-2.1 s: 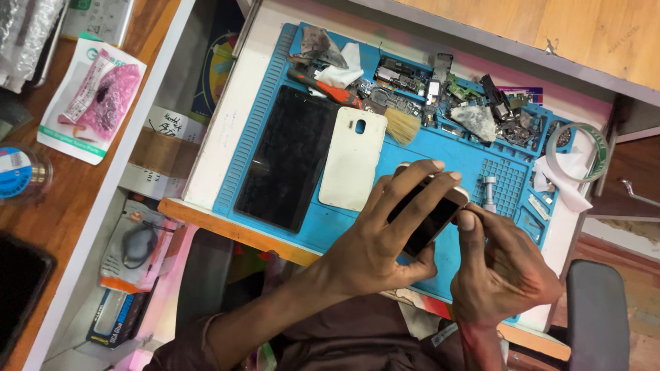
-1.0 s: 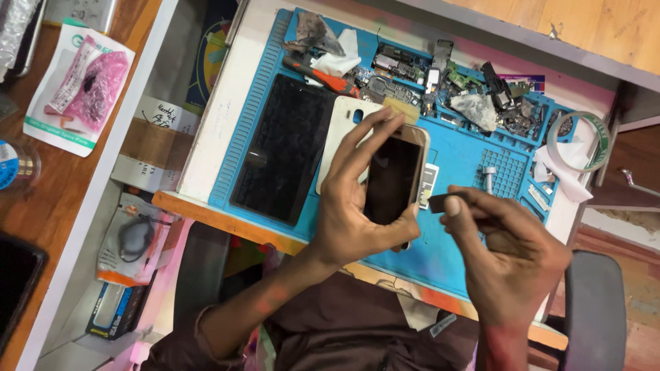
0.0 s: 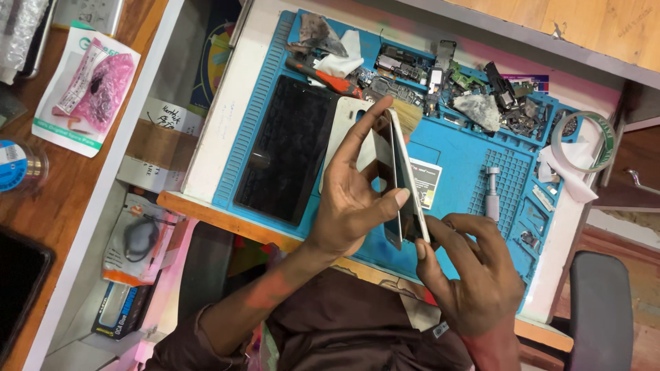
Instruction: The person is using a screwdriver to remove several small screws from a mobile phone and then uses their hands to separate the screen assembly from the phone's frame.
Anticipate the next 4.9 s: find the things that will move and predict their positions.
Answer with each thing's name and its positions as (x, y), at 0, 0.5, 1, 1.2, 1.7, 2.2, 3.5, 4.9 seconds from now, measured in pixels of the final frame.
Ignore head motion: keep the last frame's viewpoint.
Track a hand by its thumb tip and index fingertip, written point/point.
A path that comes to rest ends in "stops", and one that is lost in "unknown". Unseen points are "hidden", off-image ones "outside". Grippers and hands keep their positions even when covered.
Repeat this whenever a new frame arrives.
gold phone screen assembly: (390, 183) (391, 180) (386, 197) (377, 189) (380, 171) (395, 187) (355, 177) (367, 177)
silver phone frame: (409, 180) (431, 178) (472, 193) (478, 195) (502, 211) (513, 221) (520, 207) (543, 218)
left hand: (402, 204)/(382, 112) (395, 191)/(396, 110) (389, 171)/(415, 127) (374, 152)/(420, 140) (346, 134)/(427, 143) (418, 246)/(433, 170) (415, 219)/(417, 150) (390, 201)/(425, 210)
right hand: (421, 240)/(432, 219) (464, 224)/(473, 207) (533, 208)/(536, 207) (549, 198)/(549, 203) (593, 203)/(570, 215) (611, 205)/(577, 228) (592, 219)/(552, 226) (616, 243)/(583, 227)

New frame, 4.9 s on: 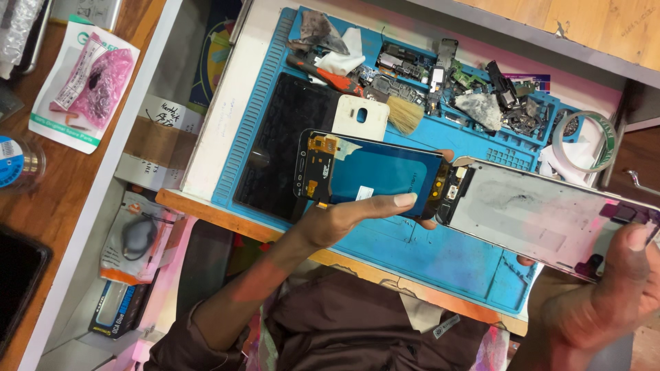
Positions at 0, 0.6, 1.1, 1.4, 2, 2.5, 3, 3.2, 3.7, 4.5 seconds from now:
gold phone screen assembly: (369, 175) (368, 170) (362, 174) (370, 175) (401, 165) (402, 166) (401, 162) (400, 162) (405, 163) (423, 192)
silver phone frame: (547, 218) (545, 218) (543, 225) (541, 217) (546, 209) (540, 205) (536, 206) (534, 206) (532, 205) (498, 204)
left hand: (392, 200)/(427, 209) (387, 197)/(424, 202) (382, 201)/(421, 203) (386, 183)/(423, 198) (336, 134)/(398, 129) (342, 139)/(401, 128) (342, 137)/(397, 120) (339, 136)/(401, 121) (378, 155)/(408, 133) (422, 250)/(415, 146)
right hand: (622, 246)/(587, 229) (629, 252)/(577, 240) (628, 255)/(573, 239) (616, 241)/(564, 228) (622, 226)/(578, 214) (612, 219)/(571, 208) (607, 220)/(561, 209) (606, 220)/(555, 216) (600, 216)/(551, 209) (558, 215)/(526, 210)

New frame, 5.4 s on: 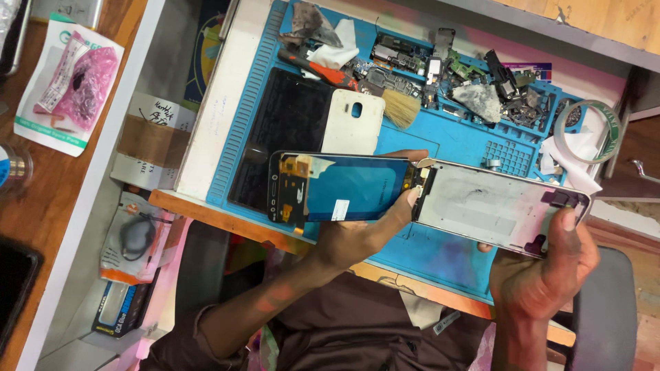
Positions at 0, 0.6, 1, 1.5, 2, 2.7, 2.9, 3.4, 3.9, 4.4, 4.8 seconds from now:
gold phone screen assembly: (342, 188) (339, 187) (342, 186) (343, 184) (352, 191) (454, 210) (462, 208) (472, 214) (472, 218) (465, 216) (485, 210)
silver phone frame: (499, 209) (496, 209) (499, 208) (495, 207) (487, 204) (456, 212) (463, 210) (472, 216) (472, 218) (465, 218) (485, 210)
left hand: (415, 195)/(424, 171) (413, 196)/(423, 162) (414, 194)/(422, 176) (411, 197)/(420, 164) (440, 236)/(398, 124) (444, 264)/(437, 156) (436, 258)/(416, 131) (438, 263)/(431, 158) (441, 266)/(435, 162) (439, 266)/(432, 163) (415, 215)/(430, 139)
right hand: (573, 220)/(529, 210) (568, 217)/(524, 212) (567, 217)/(527, 209) (563, 216)/(522, 213) (563, 201)/(523, 196) (532, 205)/(496, 201) (533, 201)/(501, 200) (549, 215)/(515, 201) (552, 217)/(511, 204) (535, 218)/(506, 199) (564, 221)/(532, 198)

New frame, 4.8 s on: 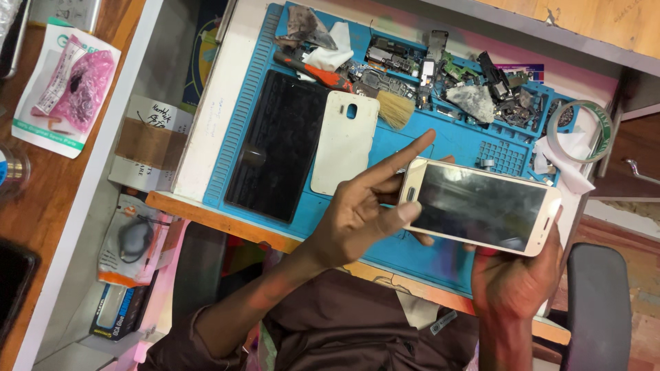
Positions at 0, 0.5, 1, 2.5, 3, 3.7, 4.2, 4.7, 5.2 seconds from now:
gold phone screen assembly: (478, 207) (476, 206) (478, 209) (333, 159) (319, 154) (315, 142) (315, 144) (302, 178) (345, 175)
silver phone frame: (478, 207) (476, 206) (477, 206) (466, 212) (459, 204) (452, 203) (449, 206) (447, 187) (484, 179)
left hand: (409, 213)/(423, 138) (407, 192)/(422, 134) (409, 196)/(426, 138) (399, 175)/(403, 134) (395, 176)/(398, 132) (396, 173)/(394, 143) (392, 174)/(394, 145) (397, 184)/(380, 144) (380, 162)/(404, 130)
right hand: (558, 218)/(526, 195) (555, 220)/(521, 194) (554, 224)/(524, 203) (554, 221)/(506, 197) (549, 211)/(500, 190) (543, 207)/(505, 197) (543, 214)/(507, 195) (514, 215)/(501, 196) (550, 194)/(549, 175)

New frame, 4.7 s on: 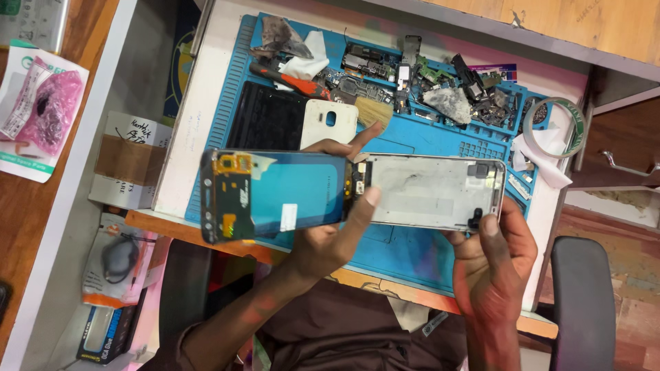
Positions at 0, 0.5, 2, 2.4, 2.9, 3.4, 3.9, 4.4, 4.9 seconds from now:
gold phone screen assembly: (276, 194) (319, 189) (317, 187) (289, 181) (331, 167) (381, 237) (372, 227) stops
silver phone frame: (429, 192) (464, 181) (469, 184) (554, 165) (565, 184) (499, 185) (492, 186) (490, 185) (487, 186)
left hand: (375, 194)/(355, 154) (356, 172)/(380, 138) (338, 169)/(376, 148) (308, 156)/(347, 146) (371, 175)/(381, 150) (350, 199)/(404, 172) (337, 203)/(379, 129) (336, 221)/(364, 139) (365, 198)/(369, 166)
right hand: (494, 217)/(481, 198) (529, 194)/(527, 175) (525, 191)/(523, 178) (575, 192)/(573, 184) (629, 210)/(631, 200) (558, 201)/(558, 191) (551, 203)/(550, 191) stops

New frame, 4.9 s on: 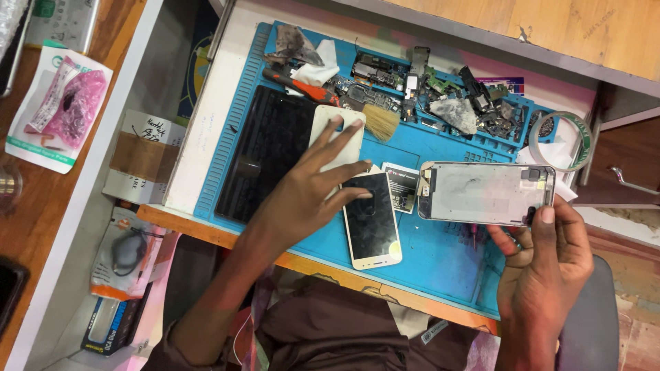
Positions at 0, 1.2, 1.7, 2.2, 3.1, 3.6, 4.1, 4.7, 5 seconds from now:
silver phone frame: (487, 193) (450, 203) (404, 247) (372, 220) (359, 221) (360, 227) (357, 224) (362, 223) (366, 223)
small black pry pick: hidden hidden hidden (415, 220) (401, 214) (397, 212) (390, 214) (396, 209) (401, 209)
left hand: (366, 200)/(371, 168) (391, 222)/(397, 174) (396, 239)/(413, 180) (382, 201)/(373, 166) (371, 191)/(347, 183) (372, 199)/(344, 195) (370, 197)/(345, 199) (374, 204)/(347, 205) (378, 206)/(348, 205)
right hand: (547, 211)/(545, 196) (512, 214)/(510, 199) (462, 215)/(458, 195) (428, 216)/(434, 200) (403, 223)/(417, 211) (395, 221)/(408, 214) (390, 224)/(400, 219) (391, 219)/(399, 210) (401, 223)/(408, 216)

